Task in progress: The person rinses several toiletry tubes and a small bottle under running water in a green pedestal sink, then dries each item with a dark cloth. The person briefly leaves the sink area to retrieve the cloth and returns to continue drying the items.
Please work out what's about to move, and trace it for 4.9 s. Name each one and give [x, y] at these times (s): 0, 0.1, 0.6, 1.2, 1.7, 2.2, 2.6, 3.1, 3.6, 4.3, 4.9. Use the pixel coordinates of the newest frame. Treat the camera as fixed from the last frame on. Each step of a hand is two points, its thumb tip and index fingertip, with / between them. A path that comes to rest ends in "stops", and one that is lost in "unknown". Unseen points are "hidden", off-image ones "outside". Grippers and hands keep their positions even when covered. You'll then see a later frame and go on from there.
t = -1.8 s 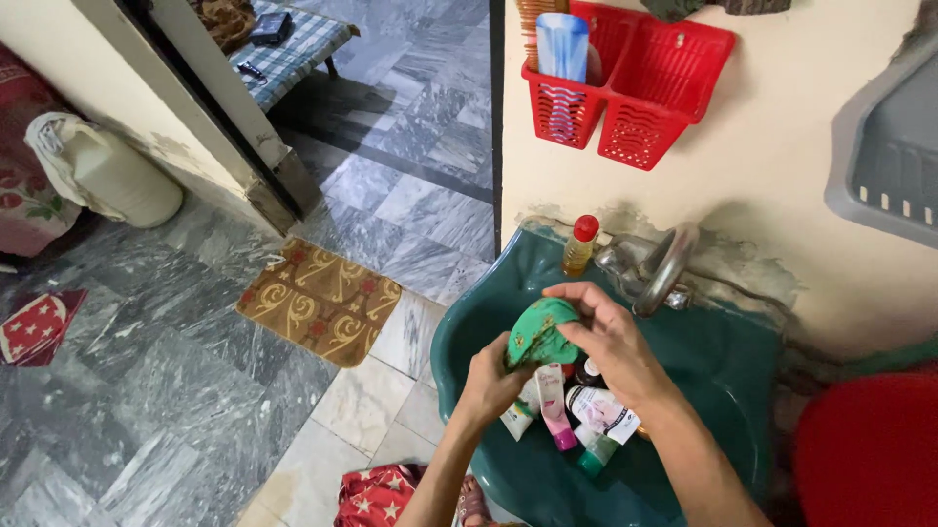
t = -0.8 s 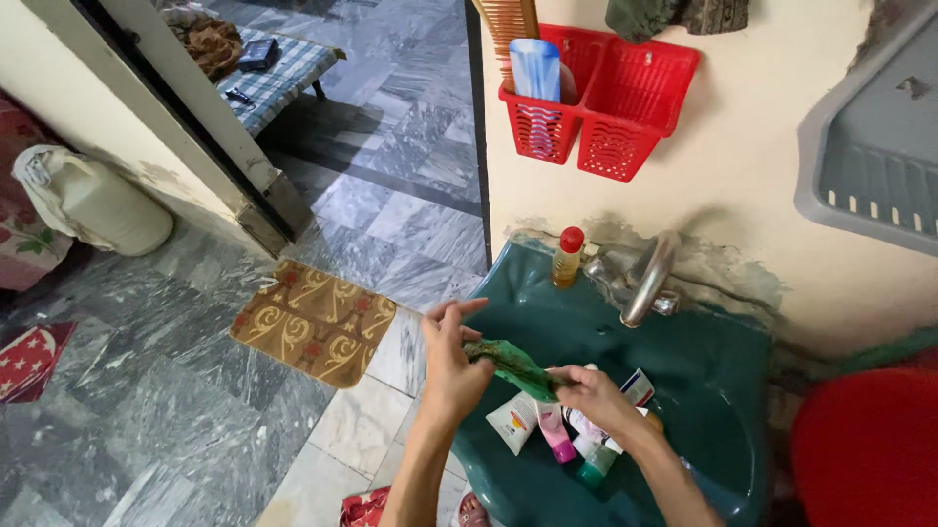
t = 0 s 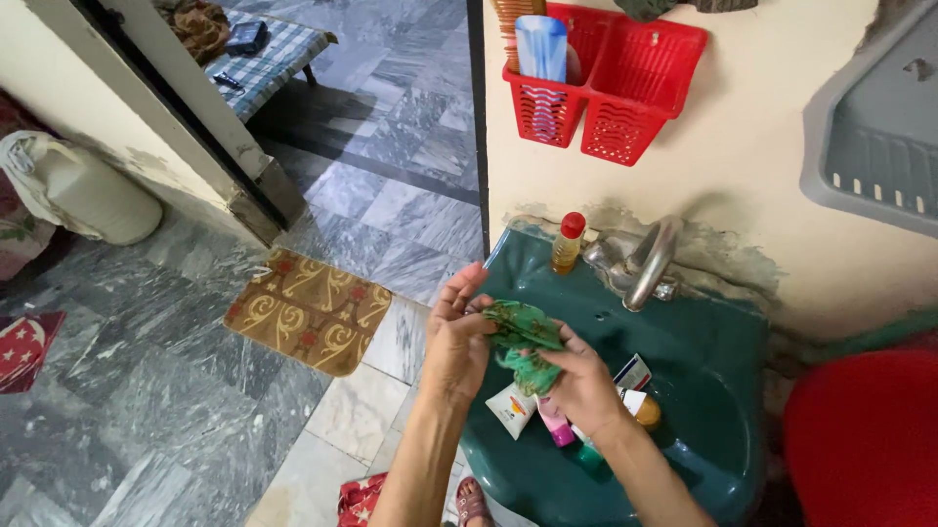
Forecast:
green patterned cloth: [523, 343] [529, 338] [534, 344] [508, 353] [537, 369] [538, 382] [529, 383] hidden hidden hidden hidden
left hand: [490, 326]/[476, 270] [482, 333]/[468, 277] [474, 329]/[511, 330] [506, 347]/[520, 356] [512, 378]/[515, 371] [525, 386]/[515, 381] [542, 418]/[528, 409] [509, 369]/[505, 369] [523, 377]/[509, 370] [540, 457]/[516, 438] [507, 363]/[503, 367]
right hand: [545, 349]/[536, 323] [561, 343]/[550, 314] [561, 326]/[543, 300] [558, 360]/[545, 302] [542, 371]/[544, 370] [541, 399]/[531, 369] [522, 383]/[512, 352] [528, 389]/[528, 383] [512, 422]/[520, 407] [514, 395]/[506, 384] [521, 386]/[524, 384]

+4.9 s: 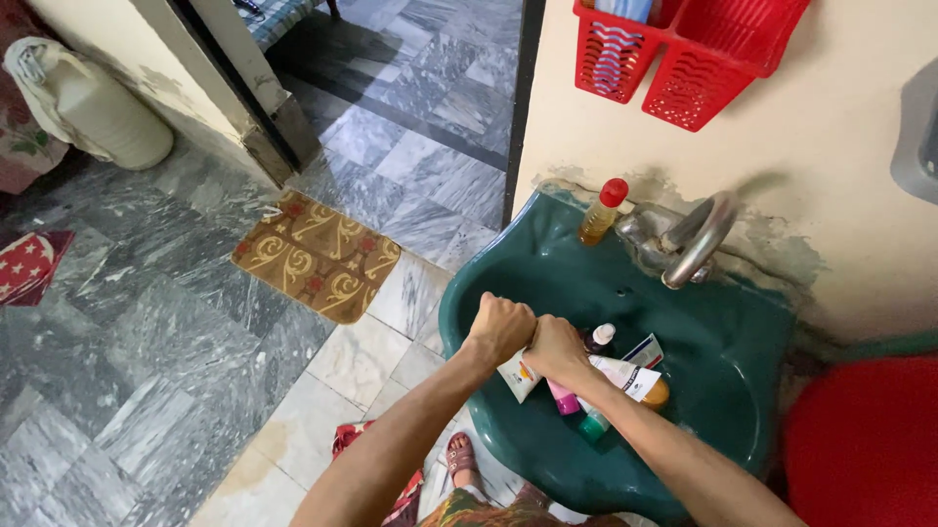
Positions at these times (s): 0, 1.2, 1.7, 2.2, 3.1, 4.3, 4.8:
green patterned cloth: hidden [514, 284] [538, 218] stops
white tube with black cap: [624, 378] [624, 378] [624, 378] [624, 378] [624, 378] [629, 378] [604, 347]
left hand: [519, 325]/[514, 328] [488, 261]/[499, 285] [491, 266]/[503, 274] [504, 296]/[512, 297] [603, 345]/[605, 346] [596, 353]/[603, 351] [584, 363]/[577, 340]
right hand: [532, 349]/[534, 347] [528, 295]/[531, 277] [544, 237]/[555, 230] [563, 289]/[561, 275] [698, 259]/[678, 273] [644, 391]/[630, 382] [615, 338]/[612, 332]

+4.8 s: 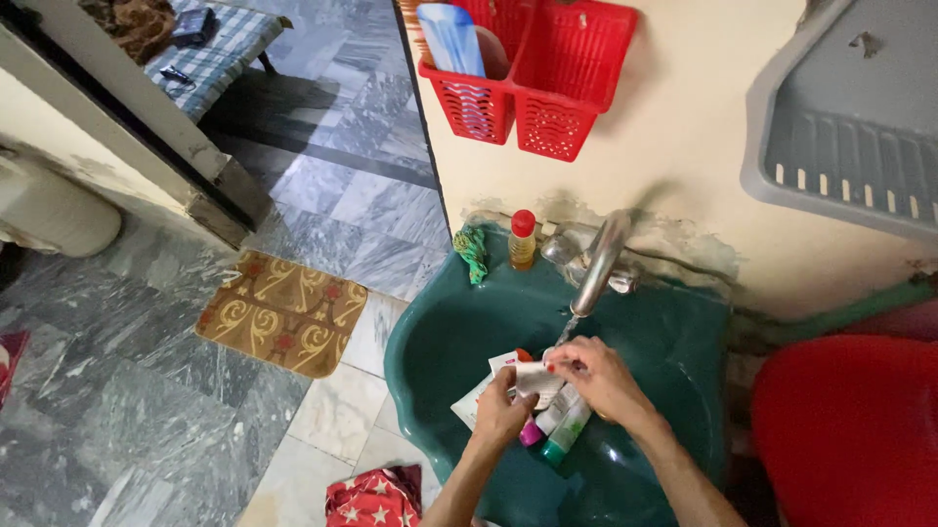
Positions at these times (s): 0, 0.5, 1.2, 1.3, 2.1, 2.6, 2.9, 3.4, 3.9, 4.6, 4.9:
white tube with black cap: [538, 382] [546, 385] [571, 387] [572, 381] [540, 325] [548, 339] [540, 327] [525, 341] [526, 373] [524, 357] [534, 335]
left hand: [533, 395]/[525, 371] [528, 350]/[530, 370] [545, 337]/[544, 339] [541, 332]/[541, 338] [533, 342]/[527, 349] [514, 338]/[539, 357] [551, 336]/[511, 333] [522, 359]/[527, 350] [509, 378]/[509, 368] [509, 369]/[484, 346] [529, 348]/[551, 366]
right hand: [552, 368]/[550, 361] [549, 324]/[549, 330] [561, 324]/[564, 332] [558, 328]/[564, 331] [552, 335]/[550, 333] [567, 321]/[562, 336] [559, 320]/[554, 320] [561, 349]/[550, 337] [554, 376]/[550, 350] [545, 356]/[555, 331] [544, 337]/[560, 324]

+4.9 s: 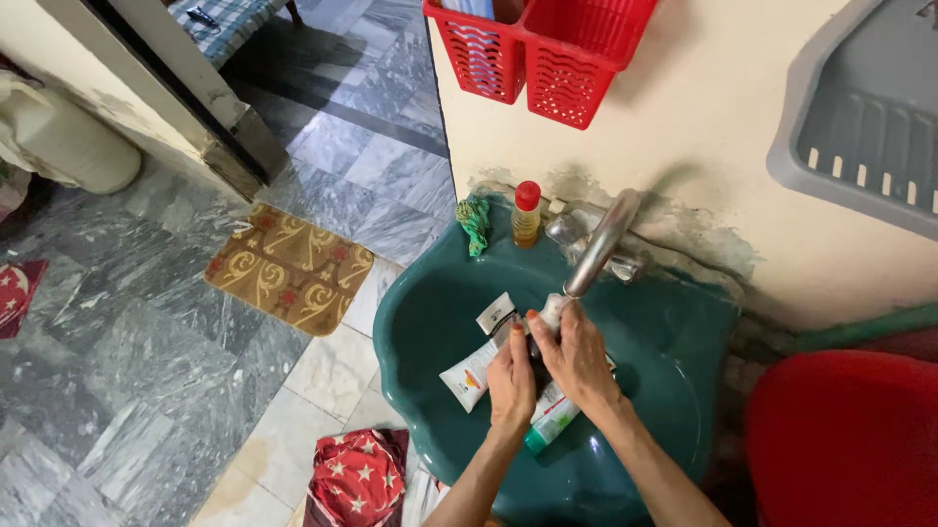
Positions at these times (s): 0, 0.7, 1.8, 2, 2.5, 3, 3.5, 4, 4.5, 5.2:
dark spray bottle with white top: [539, 337] [549, 347] [551, 344] [550, 341] [545, 343] [576, 344] [558, 358] [546, 349] stops
pink and white tube: [510, 384] [510, 384] [510, 384] [510, 384] [510, 384] [510, 384] [486, 358] [471, 340] [533, 327] [557, 309]
left hand: [516, 328]/[538, 349] [518, 315]/[549, 320] [521, 325]/[548, 362] [508, 334]/[554, 352] [522, 334]/[531, 344] [515, 363]/[509, 362] [517, 371]/[505, 358] [469, 360]/[465, 361] [534, 334]/[538, 343] [544, 331]/[549, 343]
right hand: [532, 319]/[550, 307] [538, 313]/[544, 295] [551, 312]/[548, 286] [566, 303]/[534, 299] [534, 342]/[542, 318] [559, 341]/[570, 320] [551, 363]/[555, 339] [565, 345]/[557, 316] [555, 296]/[554, 309] [550, 304]/[563, 292]

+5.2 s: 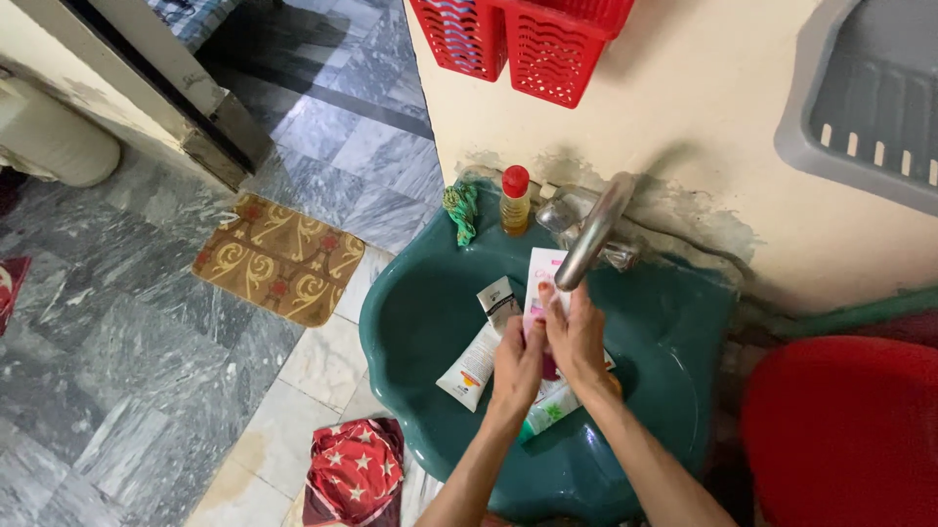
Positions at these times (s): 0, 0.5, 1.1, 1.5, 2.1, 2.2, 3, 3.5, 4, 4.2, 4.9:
pink and white tube: [545, 303] [522, 318] [494, 351] [470, 334] [439, 320] stops
white tube with orange cap: [472, 367] [472, 367] [465, 348] [440, 324] [510, 327] [519, 326] [517, 334] [511, 285] [500, 298] [488, 319] [445, 317]
left hand: [537, 318]/[543, 330] [505, 318]/[515, 326] [466, 379]/[455, 360] [462, 322]/[459, 317] [510, 295]/[509, 293] [537, 317]/[518, 296] [528, 298]/[509, 283] [496, 303]/[524, 310] [525, 321]/[514, 303] [514, 341]/[495, 323] [472, 357]/[431, 338]
right hand: [543, 290]/[556, 277] [528, 316]/[542, 317] [519, 362]/[529, 342] [520, 332]/[520, 315] [537, 308]/[539, 302] [559, 302]/[549, 298] [548, 286]/[543, 281] [512, 293]/[532, 266] [523, 283]/[524, 268] [499, 301]/[498, 307] [512, 345]/[503, 337]

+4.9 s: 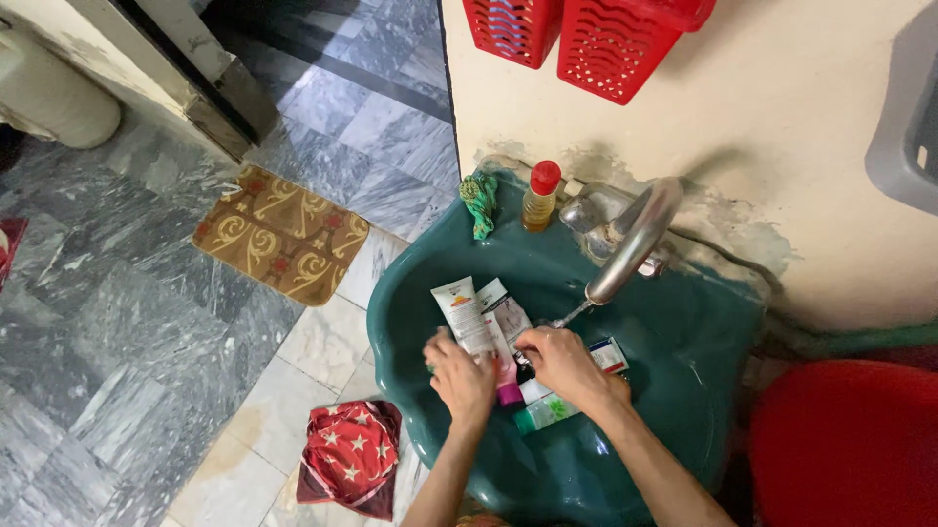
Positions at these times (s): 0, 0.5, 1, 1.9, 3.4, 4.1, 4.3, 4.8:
tube with green cap: [548, 411] [575, 417] [535, 366] [574, 318] [514, 399] [527, 425] stops
Oxford toothpaste tube: [589, 363] [589, 363] [589, 363] [589, 363] [589, 363] [594, 384] [605, 399] [562, 377]
left hand: [485, 357]/[444, 335] [546, 426]/[549, 401] [522, 379]/[527, 360] [563, 332]/[560, 316] [513, 391]/[479, 369] [529, 343]/[537, 358] [535, 335]/[563, 373] [539, 342]/[545, 342]
right hand: [528, 349]/[519, 341] [541, 348]/[535, 335] [546, 329]/[543, 315] [549, 294]/[573, 259] [544, 406]/[529, 388] [580, 377]/[576, 342] [580, 380]/[570, 340] [579, 330]/[597, 305]

